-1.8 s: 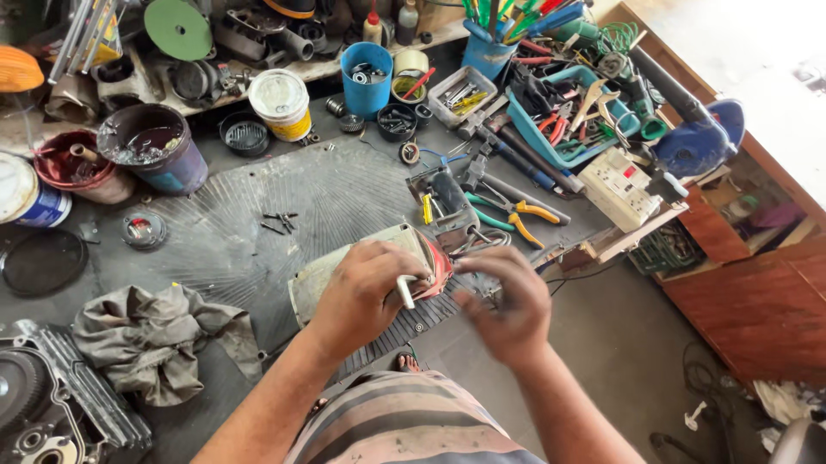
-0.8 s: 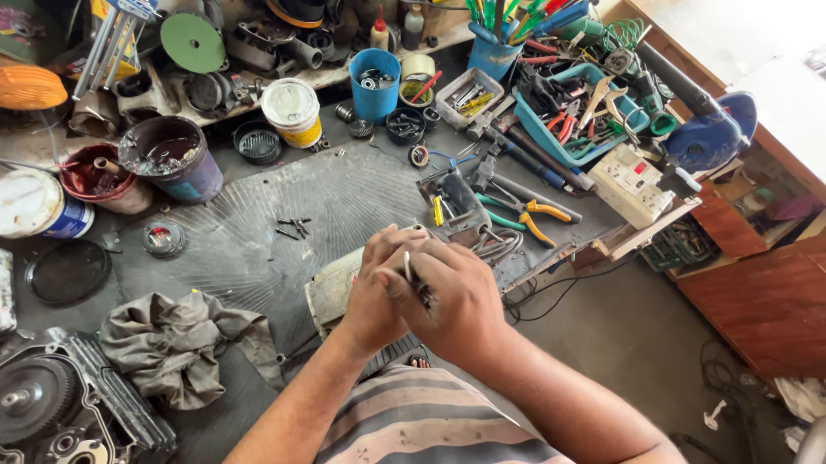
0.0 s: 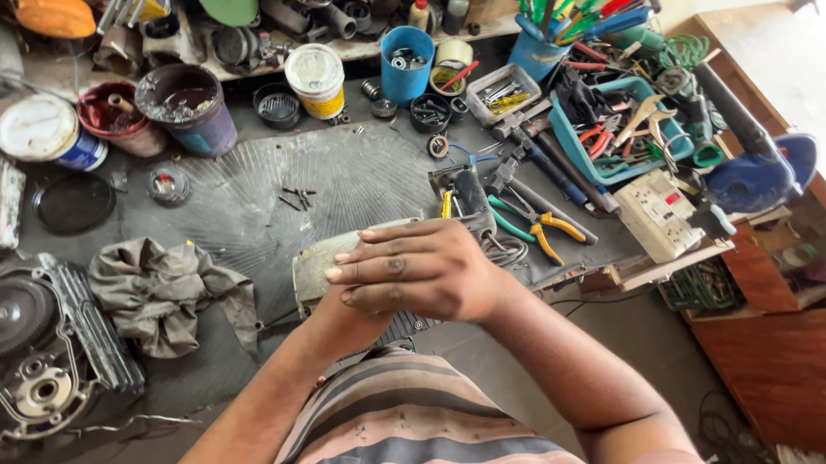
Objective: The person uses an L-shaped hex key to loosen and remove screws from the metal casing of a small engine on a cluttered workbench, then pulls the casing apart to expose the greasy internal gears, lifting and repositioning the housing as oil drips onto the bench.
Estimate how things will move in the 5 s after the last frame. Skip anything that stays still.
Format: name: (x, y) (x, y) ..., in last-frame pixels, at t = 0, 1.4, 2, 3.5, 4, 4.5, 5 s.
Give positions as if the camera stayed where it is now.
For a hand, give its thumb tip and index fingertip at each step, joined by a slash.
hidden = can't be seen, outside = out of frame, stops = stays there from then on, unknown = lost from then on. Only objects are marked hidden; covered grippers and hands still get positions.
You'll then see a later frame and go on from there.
silver L-shaped hex key: hidden hidden hidden hidden (419, 281) (422, 284) (401, 284)
left hand: (398, 287)/(409, 256) (408, 278)/(390, 245) (412, 279)/(405, 256) (422, 282)/(419, 272) (416, 283)/(413, 283) (434, 290)/(406, 269) (358, 329)/(362, 291)
right hand: (376, 299)/(352, 292) (406, 302)/(393, 289) (412, 307)/(415, 281) (440, 302)/(420, 296) (423, 258)/(389, 230) (425, 276)/(413, 272) (413, 291)/(398, 277)

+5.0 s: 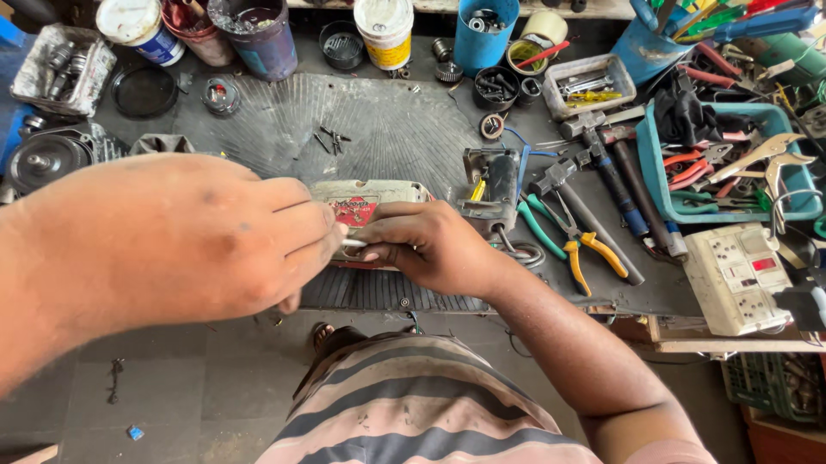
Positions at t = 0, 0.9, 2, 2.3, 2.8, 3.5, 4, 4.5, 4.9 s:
silver L-shaped hex key: (354, 244) (344, 221) (351, 206) (345, 224) (329, 216) (332, 217) (332, 223) (342, 222) (330, 241)
left hand: (275, 270)/(295, 233) (313, 213)/(276, 259) (356, 231)/(382, 190) (372, 221)/(379, 216) (363, 228)/(379, 217) (358, 227)/(359, 218) (369, 236)/(369, 221) (362, 235)/(365, 223) (355, 245)/(368, 218)
right hand: (375, 258)/(362, 239) (373, 245)/(377, 231) (397, 240)/(389, 227) (385, 255)/(390, 231) (375, 252)/(379, 233) (381, 261)/(385, 235) (385, 258)/(387, 236) (394, 261)/(395, 229) (402, 257)/(411, 242)

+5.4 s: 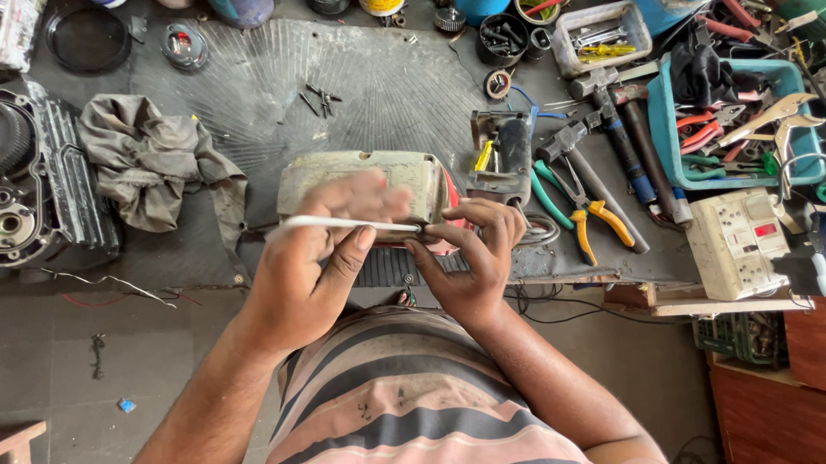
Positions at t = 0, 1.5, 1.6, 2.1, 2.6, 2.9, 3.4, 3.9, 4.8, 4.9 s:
silver L-shaped hex key: (346, 223) (241, 60) (224, 57) (250, 114) (289, 198) (323, 226) (295, 208) (293, 225) (272, 197) (278, 212)
left hand: (372, 228)/(371, 195) (265, 43)/(258, 58) (234, 51)/(262, 66) (281, 258)/(289, 256) (233, 203)/(251, 190) (294, 312)/(296, 298) (255, 214)/(282, 164) (249, 182)/(282, 211) (319, 216)/(311, 209) (330, 219)/(306, 214)
right hand: (411, 243)/(434, 228) (286, 304)/(284, 293) (313, 310)/(313, 297) (383, 288)/(385, 278) (410, 287)/(414, 277) (431, 276)/(437, 267) (401, 248)/(440, 175) (385, 248)/(426, 153) (354, 211)/(350, 197) (344, 215)/(345, 198)

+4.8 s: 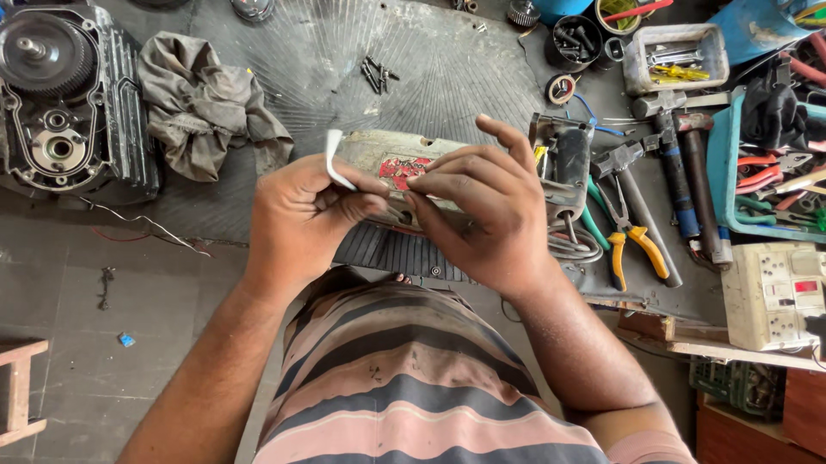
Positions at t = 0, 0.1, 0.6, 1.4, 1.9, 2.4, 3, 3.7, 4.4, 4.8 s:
silver L-shaped hex key: (338, 171) (342, 188) (350, 172) (378, 179) (344, 165) (342, 183) (360, 184) (358, 152) (377, 165) (425, 152)
left hand: (379, 199)/(372, 190) (391, 204)/(366, 194) (364, 196)/(371, 179) (379, 197)/(381, 179) (379, 195)/(379, 177) (381, 192)/(358, 186) (370, 199)/(375, 177) (356, 189)/(365, 171) (340, 165)/(345, 164) (403, 226)/(391, 206)
right hand: (417, 200)/(419, 186) (407, 202)/(414, 186) (390, 217)/(396, 198) (395, 219)/(397, 198) (393, 221)/(397, 200) (385, 220)/(393, 192) (384, 221)/(388, 194) (380, 214)/(387, 194) (389, 211)/(389, 198) (407, 195)/(413, 185)

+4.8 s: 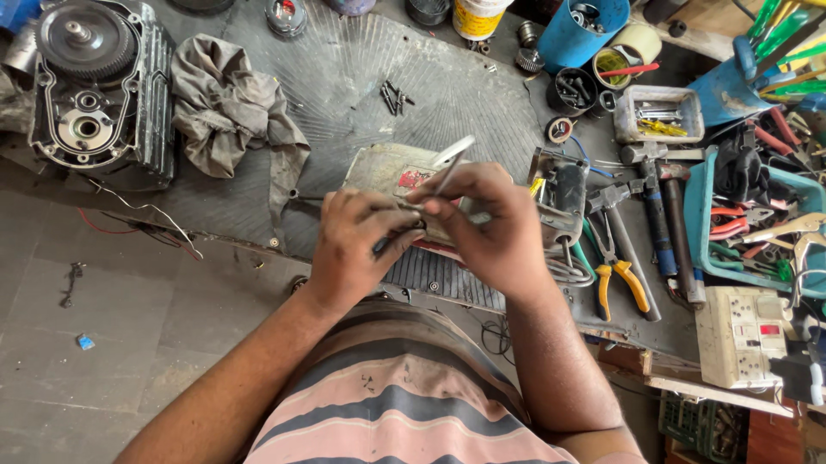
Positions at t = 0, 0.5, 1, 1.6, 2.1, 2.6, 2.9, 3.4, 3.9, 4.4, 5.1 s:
silver L-shaped hex key: (450, 168) (506, 149) (429, 140) (311, 172) (284, 156) (256, 187) (270, 182) (291, 175) (283, 179) (308, 177) (292, 196)
dark socket-head screw: (421, 224) (390, 128) hidden hidden hidden hidden hidden hidden hidden hidden hidden
left hand: (416, 237)/(407, 216) (390, 104)/(378, 102) (401, 55)/(393, 53) (292, 136)/(316, 134) (282, 167)/(272, 138) (256, 180)/(268, 172) (274, 197)/(274, 183) (288, 192)/(320, 198) (300, 184)/(317, 181) (321, 195)/(290, 170) (324, 196)/(297, 175)
right hand: (429, 205)/(436, 196) (464, 179)/(479, 169) (423, 188)/(434, 181) (344, 188)/(360, 178) (392, 156)/(410, 122) (396, 152)/(413, 141) (397, 149)/(413, 142) (397, 147)/(415, 141) (381, 159)/(398, 148) (317, 206)/(329, 196) (316, 204)/(330, 195)

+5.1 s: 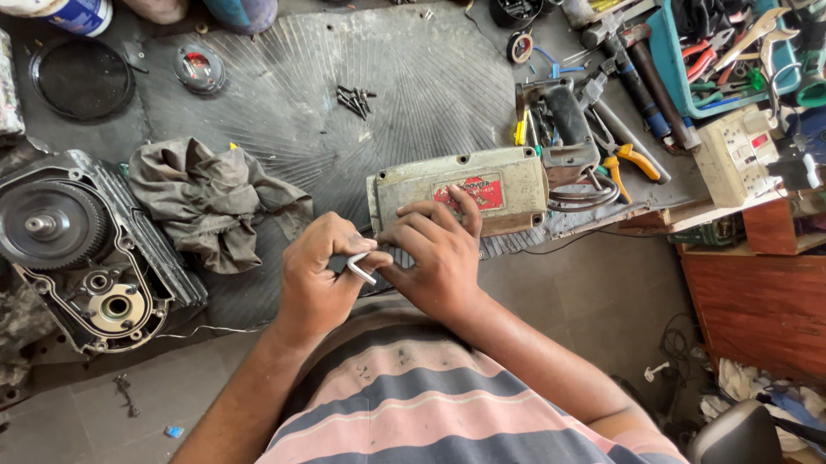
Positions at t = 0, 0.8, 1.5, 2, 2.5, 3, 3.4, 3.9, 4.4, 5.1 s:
silver L-shaped hex key: (359, 264) (353, 267) (362, 261) (378, 248) (375, 261) (341, 262) (367, 220) (336, 242) (336, 236) (343, 258)
left hand: (391, 252)/(360, 248) (388, 258)/(377, 242) (374, 257)/(385, 254) (380, 261)/(385, 249) (373, 263)/(374, 248) (380, 259)/(382, 256) (369, 239)/(355, 230) (326, 249)/(317, 237) (331, 234)/(327, 226) (372, 259)/(343, 245)
right hand: (376, 255)/(386, 242) (382, 254)/(386, 246) (388, 255)/(385, 246) (392, 250)/(388, 243) (387, 252)/(386, 245) (389, 256)/(388, 243) (400, 246)/(402, 236) (463, 221)/(470, 208) (452, 217)/(454, 206) (374, 259)/(381, 246)

